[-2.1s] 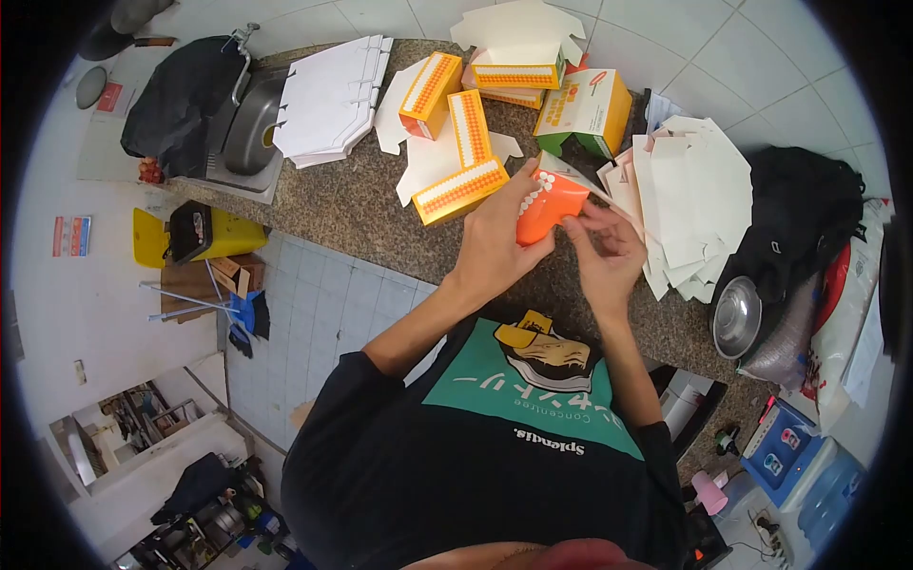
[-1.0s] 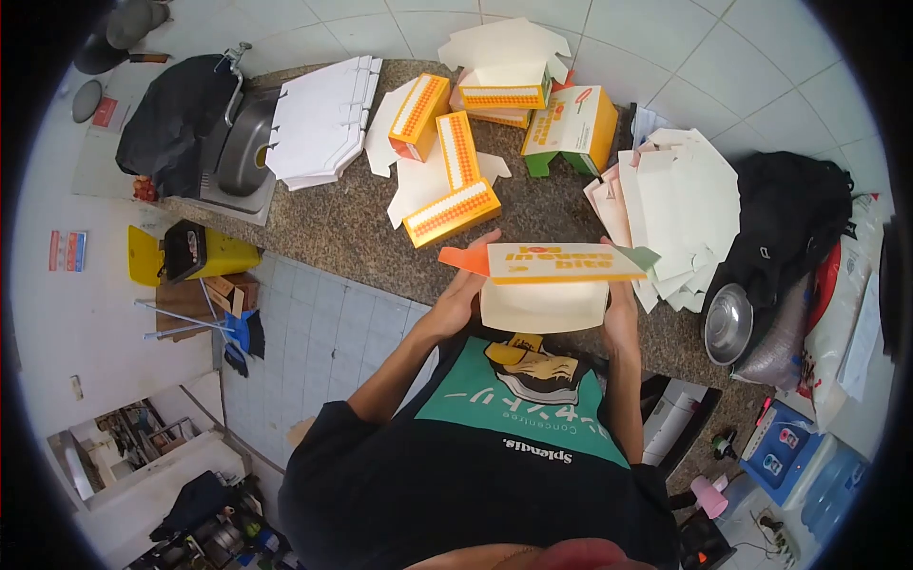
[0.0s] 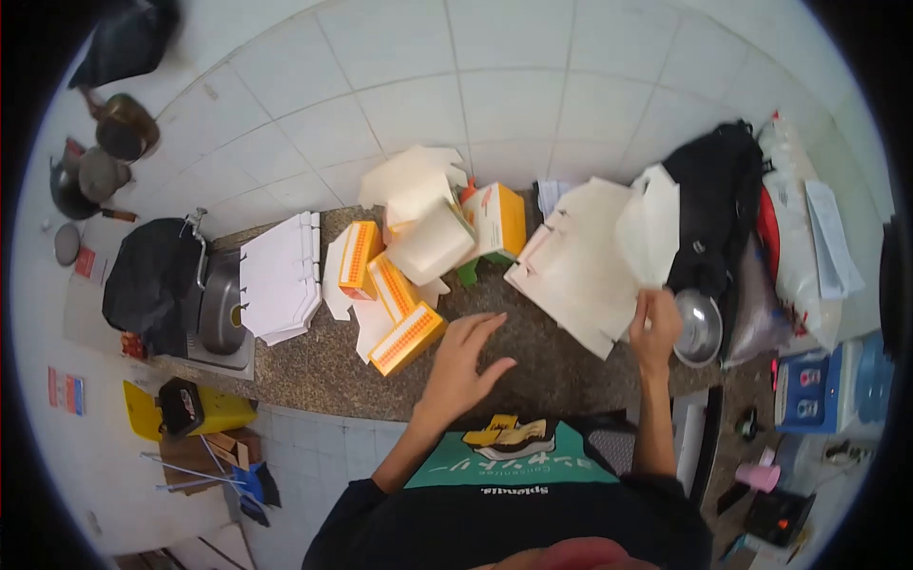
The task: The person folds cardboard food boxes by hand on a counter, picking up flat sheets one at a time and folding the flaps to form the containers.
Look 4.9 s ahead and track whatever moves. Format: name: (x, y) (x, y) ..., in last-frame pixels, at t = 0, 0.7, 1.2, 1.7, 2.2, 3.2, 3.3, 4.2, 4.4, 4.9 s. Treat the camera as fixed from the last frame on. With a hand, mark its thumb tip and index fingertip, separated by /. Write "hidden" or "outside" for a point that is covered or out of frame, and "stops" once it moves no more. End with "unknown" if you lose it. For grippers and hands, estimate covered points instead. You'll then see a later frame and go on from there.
printed cardboard food box: (651, 228) (579, 372) (520, 428) (513, 441) (516, 427) (594, 316) (588, 333) (582, 390) (576, 407) (547, 403)
left hand: (509, 359)/(497, 316) (533, 374)/(571, 340) (511, 416)/(514, 421) (510, 422)/(512, 431) (485, 428)/(487, 409) (512, 348)/(499, 303) (512, 349)/(499, 305) (523, 396)/(538, 383) (481, 435)/(499, 422) (514, 408)/(520, 412)
right hand: (642, 294)/(644, 294) (611, 390)/(601, 382) (536, 431)/(530, 402) (517, 418)/(525, 420) (513, 409)/(537, 407) (546, 338)/(551, 321) (522, 352)/(527, 334) (558, 417)/(553, 408) (567, 422)/(564, 412) (549, 397)/(542, 382)

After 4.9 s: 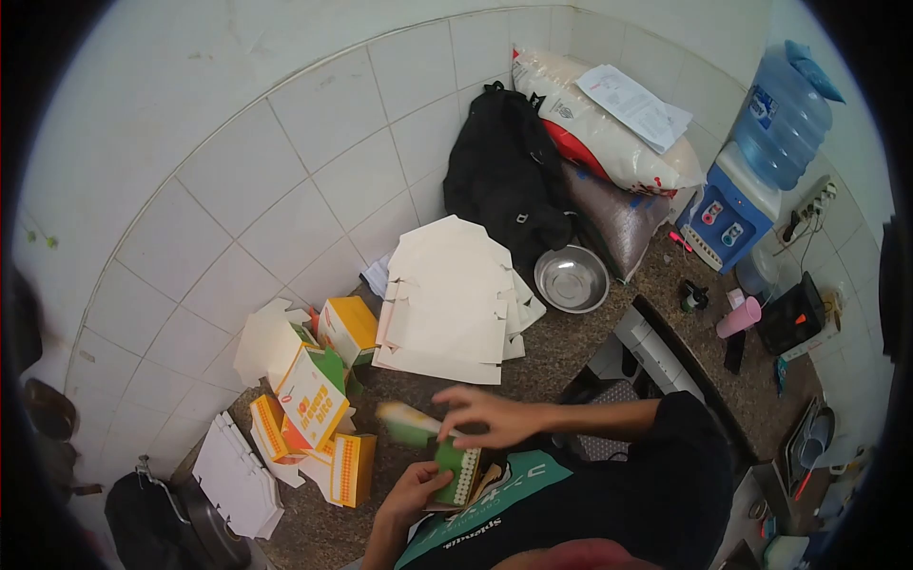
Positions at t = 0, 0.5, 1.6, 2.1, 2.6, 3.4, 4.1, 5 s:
printed cardboard food box: (445, 456) (462, 478) (432, 378) (430, 394) (280, 353) (256, 357) stops
printed cardboard food box: (445, 299) (445, 299) (445, 299) (445, 299) (445, 299) (444, 314) (467, 443) (458, 465)
left hand: (450, 468)/(462, 466) (459, 468)/(468, 469) (425, 402)/(384, 376) (406, 412)/(372, 388) (282, 438)/(275, 429) (445, 446)/(439, 431) (449, 458)/(444, 460) (447, 495)/(442, 468)
right hand: (459, 444)/(446, 437) (452, 463)/(460, 456) (426, 384)/(433, 379) (414, 418)/(427, 412) (384, 346)/(383, 333) (467, 300)/(463, 309) (501, 432)/(493, 422) (455, 459)/(480, 445)

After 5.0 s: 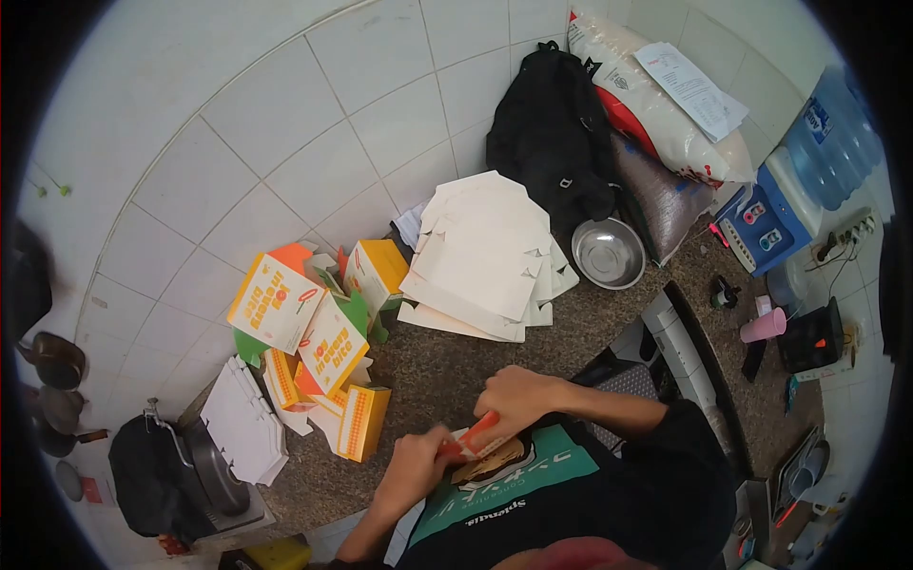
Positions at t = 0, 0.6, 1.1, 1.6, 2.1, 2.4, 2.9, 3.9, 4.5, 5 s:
printed cardboard food box: (474, 433) (472, 322) (477, 331) (475, 354) (433, 355) (445, 409) (442, 433) (423, 379) (390, 373) (407, 374)
left hand: (458, 463)/(456, 434) (468, 386)/(436, 357) (435, 379)/(393, 354) (443, 383)/(410, 347) (407, 398)/(438, 395) (441, 434)/(443, 413) (462, 439)/(473, 431) (400, 402)/(417, 392) (423, 391)/(377, 367) (404, 369)/(376, 352)
right hand: (473, 427)/(499, 414) (464, 365)/(459, 336) (459, 368)/(460, 348) (442, 364)/(424, 357) (500, 393)/(487, 388) (485, 426)/(475, 418) (467, 384)/(458, 382) (450, 363)/(456, 358) (424, 383)/(428, 385) (420, 342)/(428, 342)

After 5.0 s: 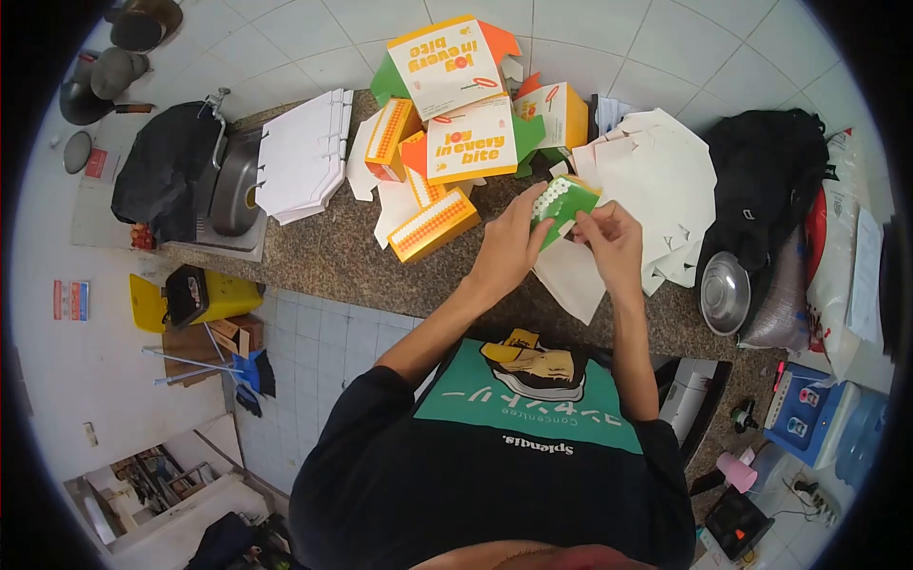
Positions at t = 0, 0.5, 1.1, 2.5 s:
printed cardboard food box: (568, 228) (579, 188) (480, 108) (467, 106)
printed cardboard food box: (653, 178) (653, 178) (649, 185) (540, 337)
left hand: (549, 219)/(540, 181) (450, 173)/(494, 168) (432, 142)/(434, 153) (542, 331)/(544, 341)
right hand: (579, 211)/(586, 217) (564, 253)/(558, 249) (611, 224)/(614, 212) (550, 321)/(555, 313)

